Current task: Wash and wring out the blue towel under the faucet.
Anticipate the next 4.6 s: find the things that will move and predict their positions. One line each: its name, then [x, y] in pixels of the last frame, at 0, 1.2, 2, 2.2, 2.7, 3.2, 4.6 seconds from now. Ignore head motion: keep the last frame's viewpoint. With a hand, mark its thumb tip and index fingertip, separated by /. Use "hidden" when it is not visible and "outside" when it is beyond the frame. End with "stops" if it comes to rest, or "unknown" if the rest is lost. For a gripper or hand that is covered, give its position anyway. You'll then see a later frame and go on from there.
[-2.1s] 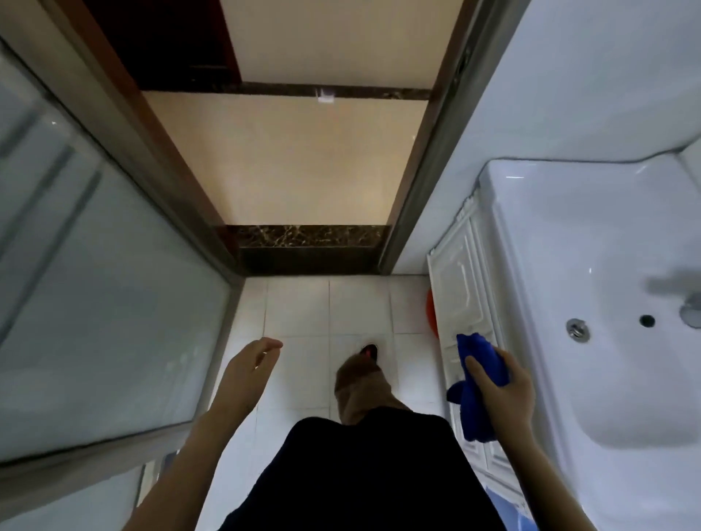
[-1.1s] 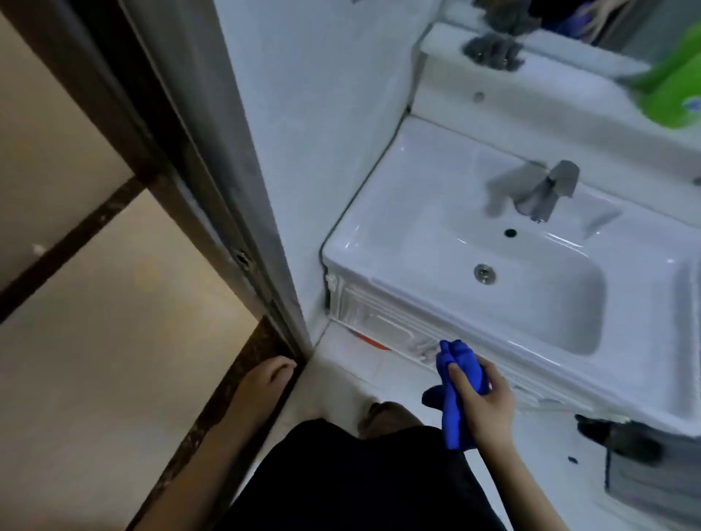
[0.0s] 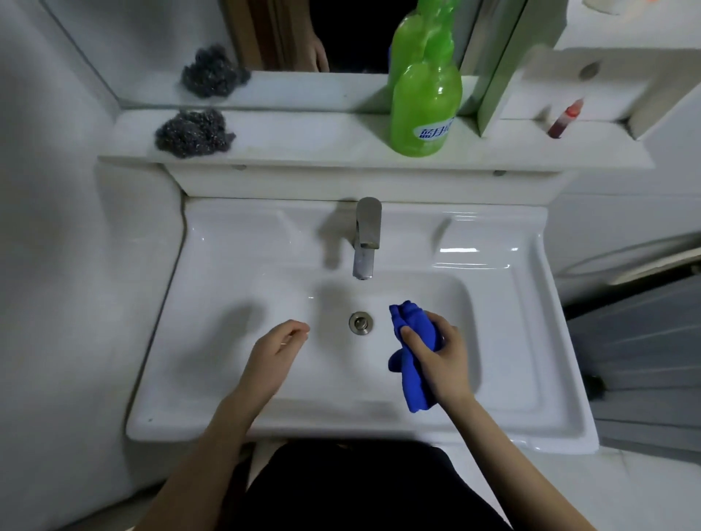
blue towel: [415, 355] [360, 308] [345, 306] [343, 314] [356, 327] [350, 318] [368, 335]
left hand: [304, 335]/[313, 334] [327, 252]/[338, 253] [336, 285]/[339, 284] [338, 279]/[347, 293] [352, 306]/[362, 313] [342, 292]/[352, 302] [354, 310]/[362, 326]
right hand: [403, 331]/[409, 320] [358, 288]/[357, 288] [366, 298]/[360, 295] [333, 297]/[339, 306] [352, 294]/[357, 305] [358, 295]/[364, 306] [371, 301]/[370, 307]

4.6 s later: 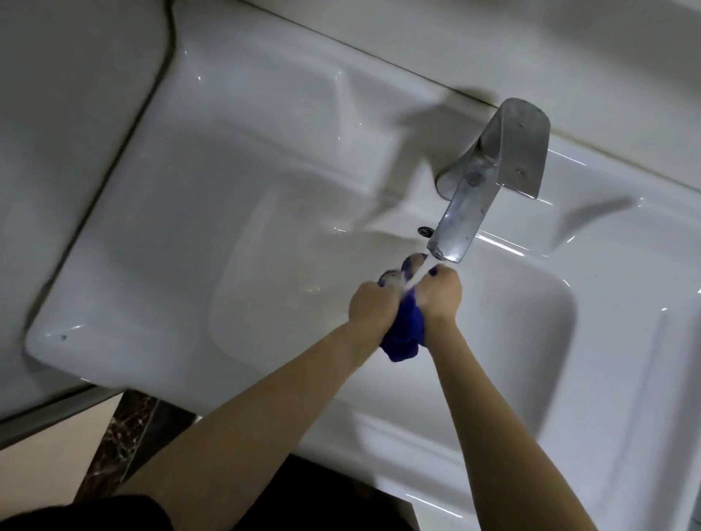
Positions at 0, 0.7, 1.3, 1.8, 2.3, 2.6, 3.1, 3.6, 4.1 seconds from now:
blue towel: [403, 321] [410, 323] [376, 319] [401, 323] [416, 322] [449, 356] [491, 408] [451, 378] [449, 355]
chrome faucet lever: [521, 148] [521, 148] [521, 148] [521, 148] [521, 148] [528, 135] [514, 161] stops
left hand: [396, 277]/[398, 300] [402, 285]/[411, 296] [397, 266]/[400, 278] [398, 280]/[403, 290] [381, 256]/[375, 207] [509, 229]/[553, 157] [448, 248]/[450, 216] [441, 289]/[466, 323] [486, 319]/[490, 300]
right hand: [425, 275]/[423, 287] [424, 275]/[432, 278] [386, 277]/[381, 303] [415, 273]/[420, 289] [446, 286]/[426, 293] [487, 320]/[462, 335] [535, 352]/[497, 372] [496, 345]/[486, 354] [437, 398]/[442, 316]

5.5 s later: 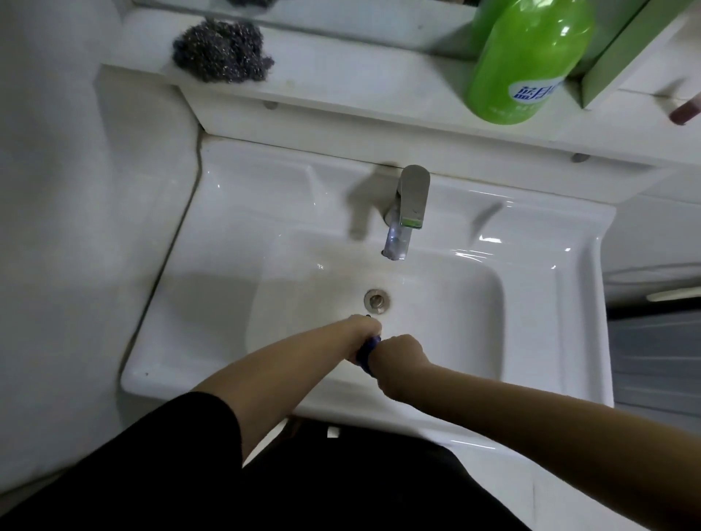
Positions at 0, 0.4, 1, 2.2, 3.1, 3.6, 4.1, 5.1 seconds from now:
blue towel: [367, 353] [366, 358] [392, 322] [388, 331] [391, 305] [380, 315] [372, 314] [364, 297]
left hand: [369, 333]/[371, 339] [376, 340]/[370, 341] [378, 272]/[386, 286] [355, 309]/[365, 296] unknown
right hand: [384, 361]/[375, 357] [382, 386]/[385, 384] [386, 333]/[378, 317] [373, 363]/[375, 342] [392, 264]/[389, 254] [385, 284]/[392, 287] [389, 301]/[392, 294] [406, 318]/[384, 320]

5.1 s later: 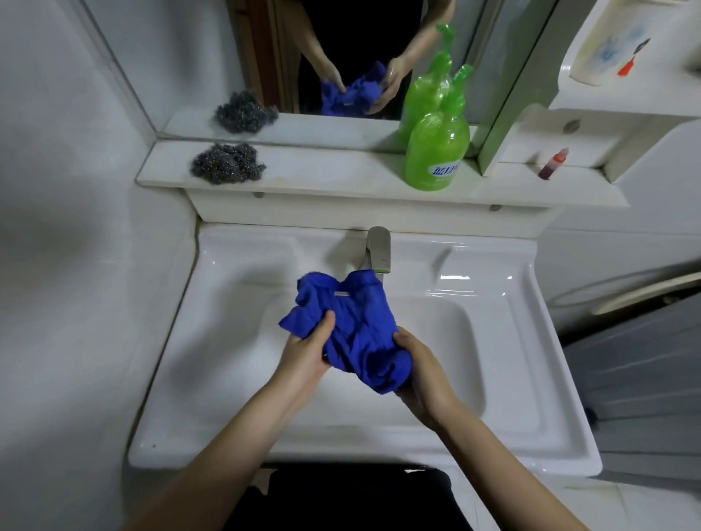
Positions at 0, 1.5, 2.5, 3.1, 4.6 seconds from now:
blue towel: [353, 326] [367, 303] [359, 328] [355, 319] [366, 355]
left hand: [336, 313]/[342, 305] [343, 299]/[350, 297] [346, 312]/[362, 303] [343, 308]/[352, 301] [372, 321]/[382, 320]
right hand: [389, 337]/[372, 343] [400, 319]/[395, 295] [381, 324]/[381, 301] [376, 322]/[381, 316] [387, 344]/[384, 316]

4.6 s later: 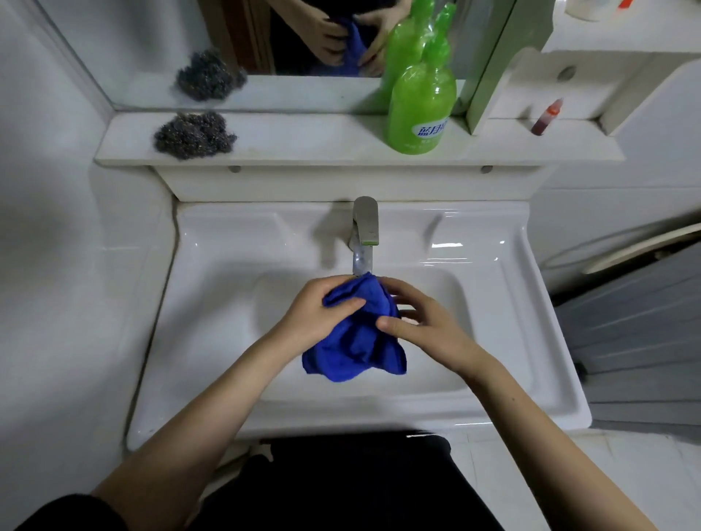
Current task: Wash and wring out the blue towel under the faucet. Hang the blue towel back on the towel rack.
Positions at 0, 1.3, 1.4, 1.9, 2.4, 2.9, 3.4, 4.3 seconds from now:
blue towel: [356, 332] [333, 274] [349, 274] [406, 335] outside outside outside outside
left hand: [360, 297]/[371, 295] [301, 192]/[308, 191] [304, 184]/[313, 182] [392, 280]/[402, 274] outside outside [591, 513]/outside [678, 367]/[683, 371]
right hand: [377, 319]/[373, 290] [396, 254]/[384, 269] [395, 252]/[378, 256] [457, 325]/[447, 318] unknown

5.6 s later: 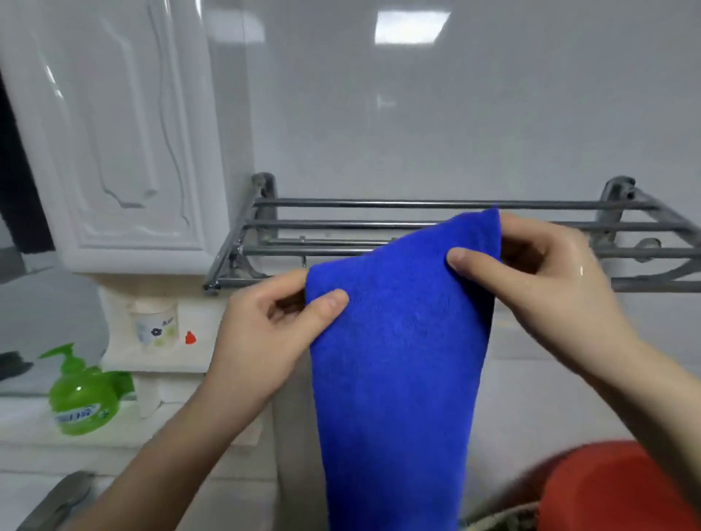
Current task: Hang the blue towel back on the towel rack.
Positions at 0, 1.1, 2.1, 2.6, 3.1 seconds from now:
blue towel: [396, 367] [373, 391] [384, 392] [390, 407] [385, 401]
left hand: [352, 297]/[355, 282] [346, 284]/[350, 275] [298, 261]/[305, 266] [329, 331]/[342, 333] [323, 366]/[342, 372]
right hand: [451, 253]/[442, 253] [401, 288]/[400, 286] [440, 336]/[421, 321] [436, 342]/[425, 336] [438, 373]/[425, 370]

